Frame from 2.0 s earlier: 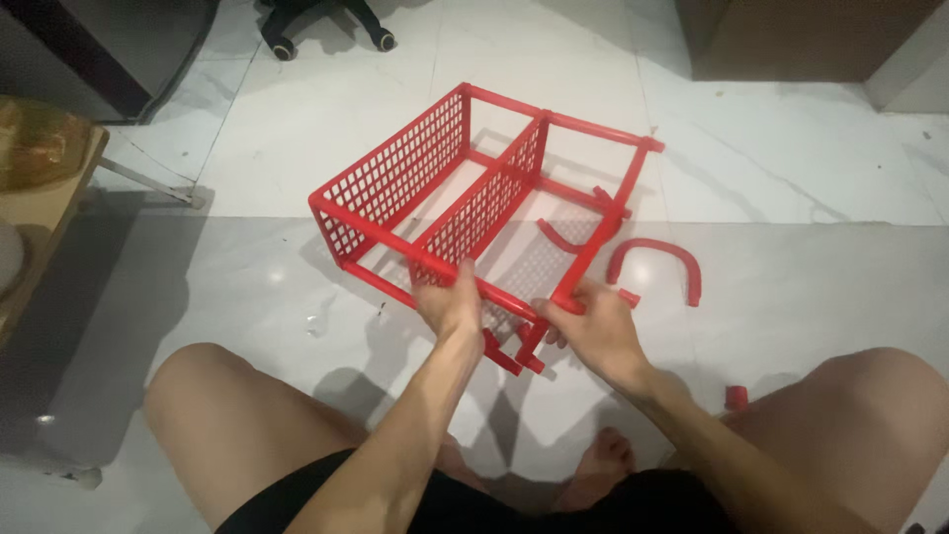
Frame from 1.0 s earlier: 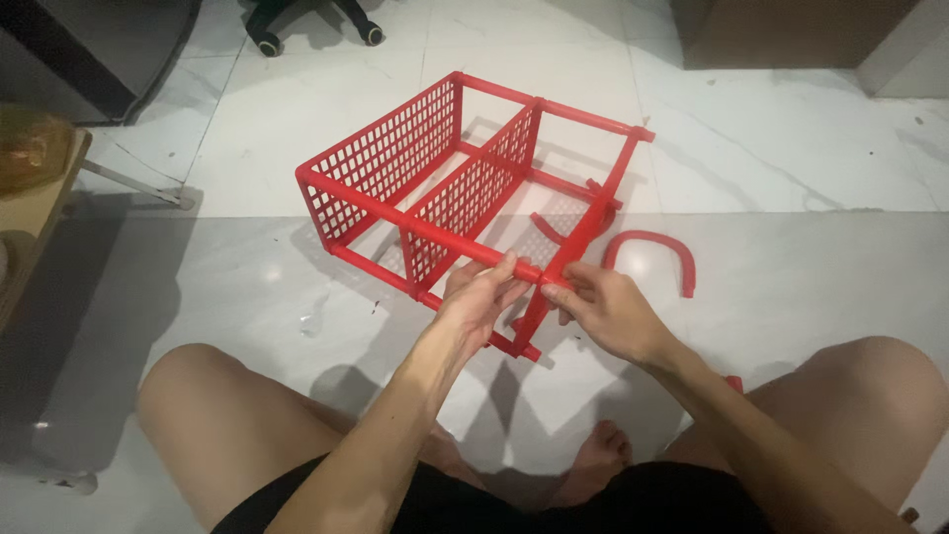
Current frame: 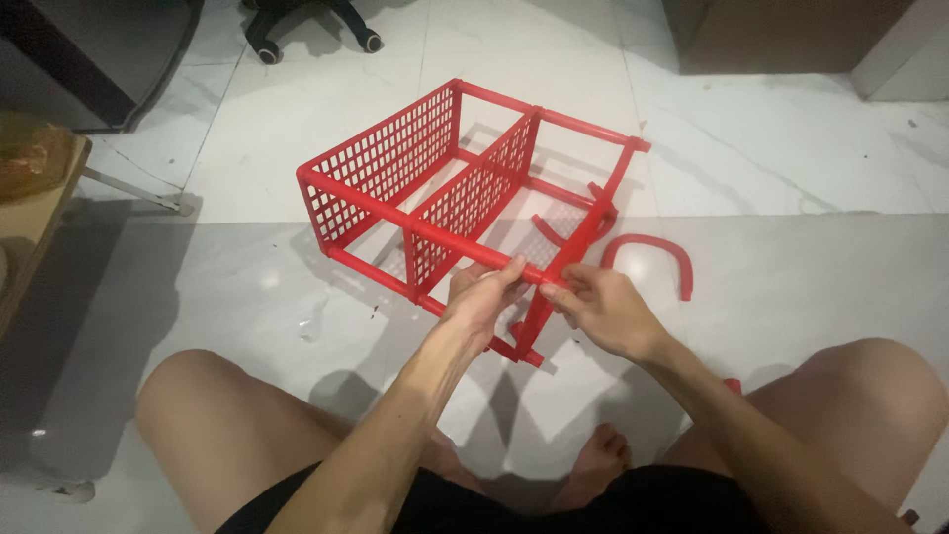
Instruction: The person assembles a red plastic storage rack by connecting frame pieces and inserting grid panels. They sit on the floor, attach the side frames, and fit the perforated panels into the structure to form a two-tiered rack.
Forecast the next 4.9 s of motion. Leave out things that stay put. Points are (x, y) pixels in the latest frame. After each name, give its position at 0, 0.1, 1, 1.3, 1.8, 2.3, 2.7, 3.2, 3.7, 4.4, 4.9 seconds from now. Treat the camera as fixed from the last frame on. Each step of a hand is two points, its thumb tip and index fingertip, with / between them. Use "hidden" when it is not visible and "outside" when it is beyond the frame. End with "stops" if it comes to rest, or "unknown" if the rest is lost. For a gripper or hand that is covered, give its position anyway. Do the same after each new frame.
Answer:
red plastic rack frame: (474, 211) (474, 211) (469, 208) (468, 207) (474, 206) (464, 199) (452, 201) (437, 200) (438, 203) (461, 193) (502, 206)
red perforated shelf panel: (381, 160) (380, 163) (380, 158) (376, 167) (376, 158) (362, 166) (341, 176) (318, 186) (321, 186) (338, 203) (375, 227)
left hand: (518, 260)/(522, 265) (520, 260)/(523, 266) (502, 349)/(519, 325) (514, 354)/(524, 335) (534, 335)/(544, 324) (541, 323)/(554, 309) (550, 313)/(550, 298) (552, 307)/(548, 297) (555, 300)/(548, 299) (499, 250)/(492, 227) (390, 237)/(380, 212)
right hand: (547, 291)/(561, 285) (539, 289)/(555, 272) (543, 274)/(553, 290) (547, 267)/(549, 273) (550, 317)/(559, 303) (571, 317)/(573, 307) (570, 307)/(569, 307) (566, 295)/(565, 299) (567, 290)/(567, 292) (620, 265)/(615, 261) (645, 249)/(656, 264)

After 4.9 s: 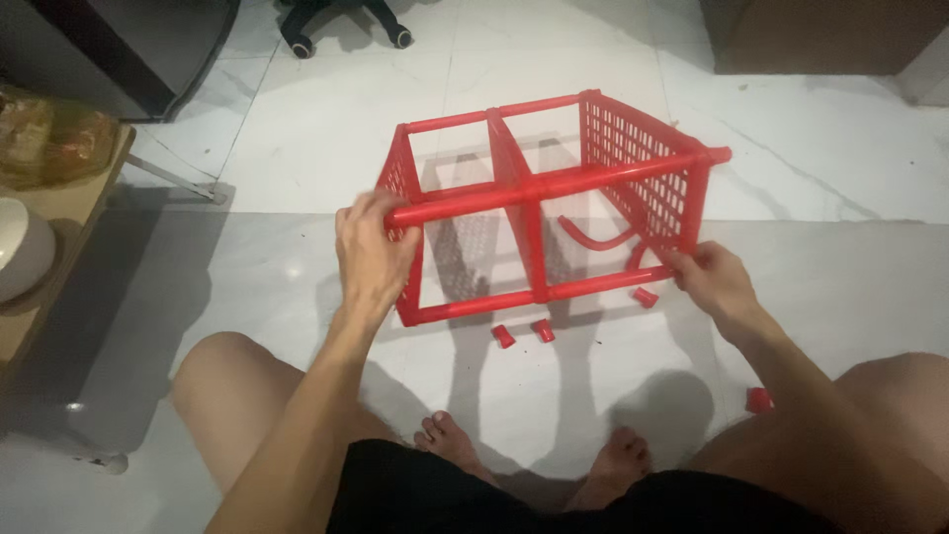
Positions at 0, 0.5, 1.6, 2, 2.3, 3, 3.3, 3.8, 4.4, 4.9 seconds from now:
red plastic rack frame: (526, 200) (553, 201) (561, 206) (565, 203) (565, 198) (570, 185) (571, 179) (572, 168) stops
red perforated shelf panel: (400, 215) (437, 238) (455, 258) (448, 255) (449, 250) (459, 253) (452, 246) (434, 226) (431, 211) (432, 217)
left hand: (415, 225)/(406, 201) (478, 275)/(456, 267) (516, 312)/(504, 300) (505, 321)/(496, 300) (504, 299)/(490, 292) (485, 224)/(475, 220) (488, 244)/(407, 177) (480, 259)/(432, 227) (466, 235)/(420, 199) (465, 238)/(420, 203)
right hand: (670, 251)/(680, 267) (602, 253)/(608, 218) (511, 307)/(519, 306) (526, 308)/(516, 290) (528, 293)/(516, 260) (524, 352)/(519, 319) (516, 335)/(520, 308) (493, 321)/(499, 285) (491, 301)/(501, 272) (485, 311)/(493, 275)

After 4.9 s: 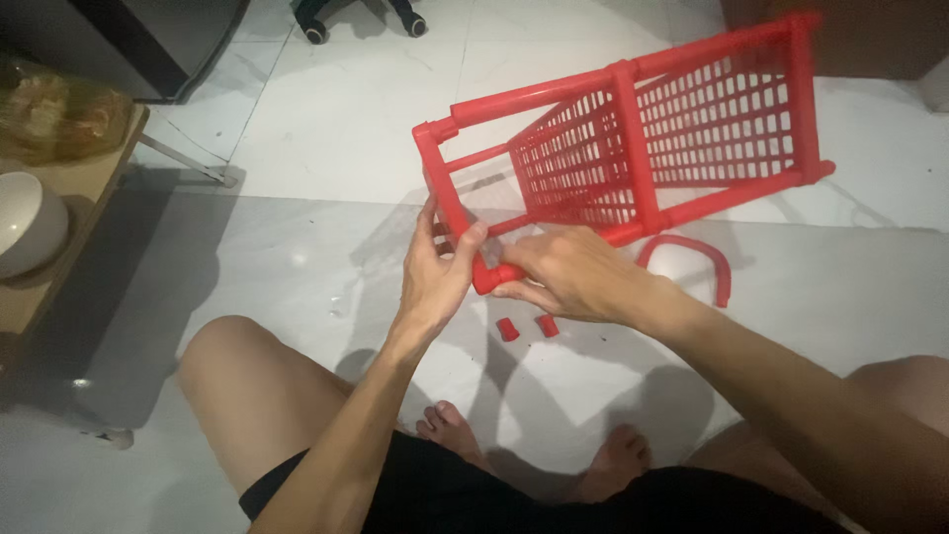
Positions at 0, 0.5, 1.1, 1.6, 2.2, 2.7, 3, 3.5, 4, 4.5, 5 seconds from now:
red plastic rack frame: (596, 156) (608, 146) (587, 107) (576, 106) (558, 135) (566, 160) (548, 160) (545, 198) (544, 214) (548, 196) (566, 182)
red perforated shelf panel: (448, 205) (445, 201) (449, 185) (435, 195) (422, 212) (442, 246) (448, 250) (451, 259) (457, 267) (449, 232) (461, 217)
left hand: (481, 227)/(435, 191) (472, 216)/(433, 188) (518, 245)/(454, 169) (492, 268)/(415, 198) (463, 248)/(410, 204) (440, 224)/(444, 231) (429, 197)/(423, 209) (435, 204)/(415, 206) (460, 238)/(434, 212) (518, 267)/(465, 269) (532, 295)/(461, 224)
right hand: (500, 299)/(508, 264) (508, 294)/(533, 253) (560, 213)/(551, 178) (527, 215)/(522, 176) (572, 177)/(588, 110) (580, 325)/(563, 279) (566, 374)/(559, 340) (554, 373)/(548, 346) (545, 367)/(543, 338) (538, 318)/(534, 285) (526, 273)/(530, 243)

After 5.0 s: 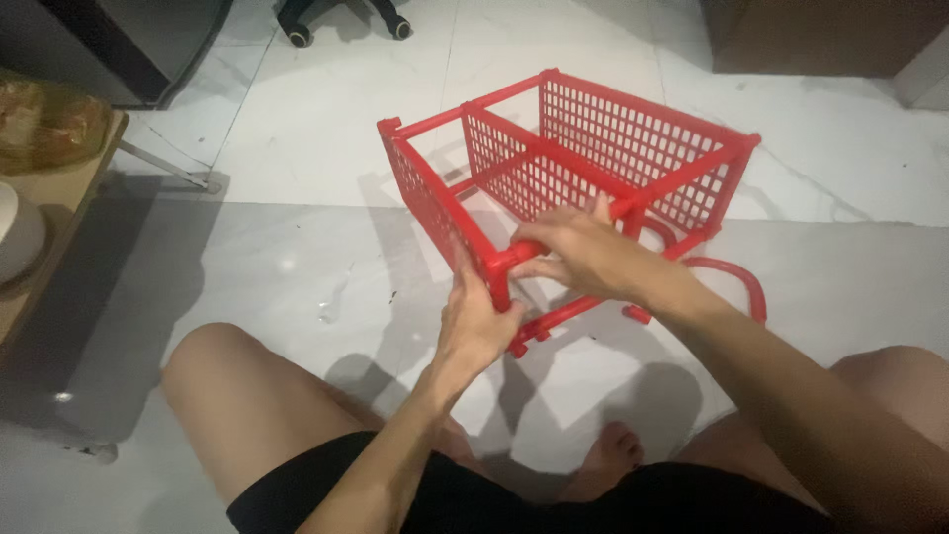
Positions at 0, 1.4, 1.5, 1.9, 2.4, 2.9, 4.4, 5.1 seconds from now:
red plastic rack frame: (549, 185) (570, 173) (567, 171) (567, 165) (574, 166) (574, 155) stops
red perforated shelf panel: (445, 223) (441, 238) (438, 238) (444, 242) (444, 220) (444, 219) (431, 213) (432, 213)
left hand: (518, 300)/(445, 230) (477, 273)/(439, 230) (477, 271)/(441, 230) (474, 259)/(436, 218) (471, 210)/(437, 197) (465, 183)/(449, 196) (480, 261)/(436, 222) (479, 256)/(453, 254)
right hand: (512, 278)/(515, 247) (472, 263)/(497, 238) (473, 270)/(494, 234) (512, 245)/(502, 202) (530, 285)/(522, 263) (503, 303)/(512, 273) (492, 290)/(507, 268) (493, 291)/(503, 264)

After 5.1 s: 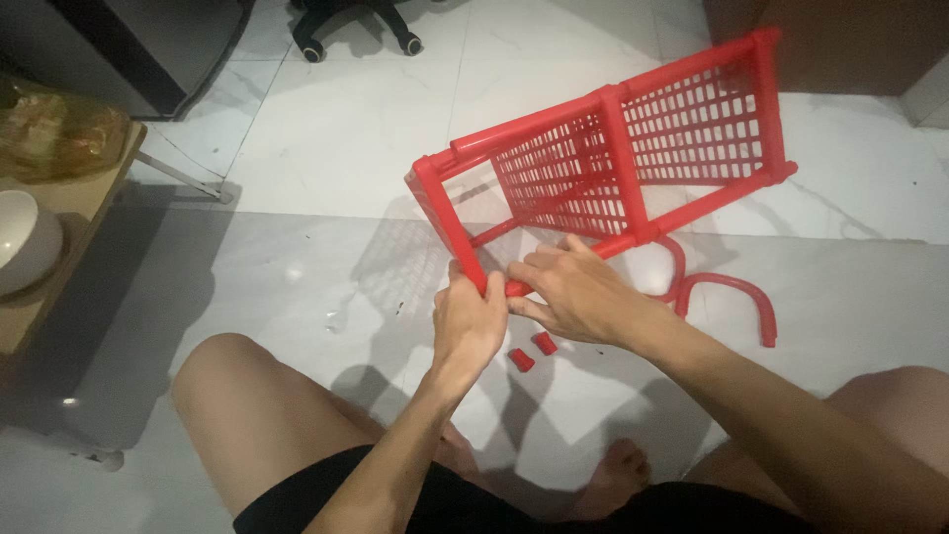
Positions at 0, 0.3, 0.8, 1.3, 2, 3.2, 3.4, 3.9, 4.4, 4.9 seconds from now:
red plastic rack frame: (586, 171) (587, 168) (589, 161) (577, 150) (577, 124) (531, 139) (533, 138) (531, 138) (528, 138) (525, 147)
red perforated shelf panel: (449, 230) (444, 220) (453, 218) (436, 206) (400, 233) (553, 320) (554, 341) (595, 378) (577, 385) (589, 394)
left hand: (495, 272)/(468, 270) (510, 302)/(487, 244) (512, 302)/(508, 270) (506, 280)/(494, 258) (409, 204)/(390, 208) (406, 269)/(419, 300) (419, 288)/(430, 320) (467, 315)/(444, 306) (476, 303)/(470, 299) (422, 190)/(402, 152)
right hand: (507, 307)/(517, 281) (512, 301)/(515, 279) (512, 297)/(525, 284) (522, 294)/(530, 265) (563, 227)/(545, 195) (599, 188)/(604, 128) (612, 176)/(593, 162) (582, 162)/(557, 162) (566, 188)/(547, 178) (632, 174)/(615, 186)

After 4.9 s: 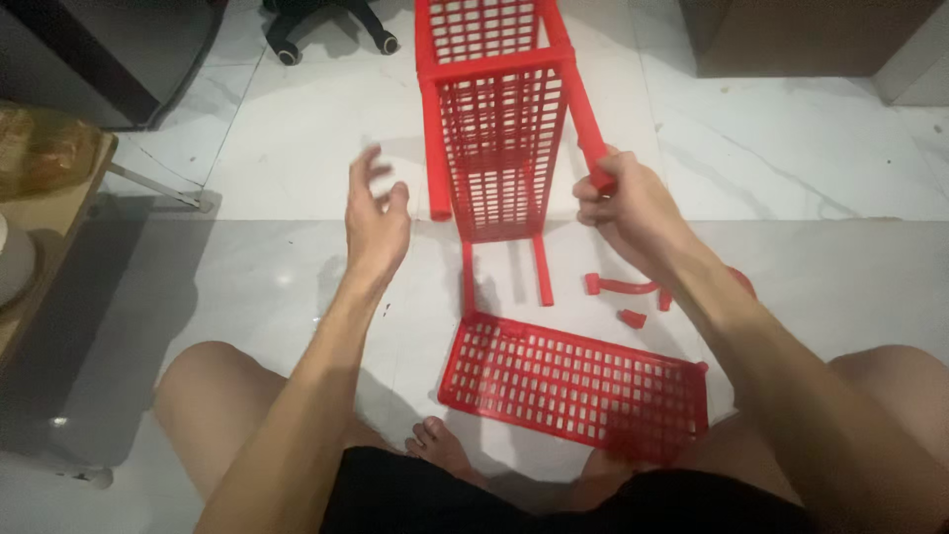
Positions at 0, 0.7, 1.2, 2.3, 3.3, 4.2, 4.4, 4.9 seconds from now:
red plastic rack frame: (500, 141) (504, 136) (467, 149) (483, 159) stops
left hand: (399, 189)/(378, 151) (429, 127)/(455, 60) (483, 140)/(461, 74) (517, 175)/(492, 169) (514, 172)/(493, 164) (511, 176)/(498, 167) stops
right hand: (608, 164)/(592, 177) (654, 117)/(644, 138) (590, 155)/(600, 143) (531, 186)/(582, 213) (526, 184)/(578, 217) (532, 198)/(567, 200) (534, 193)/(579, 230) (533, 199)/(571, 215)

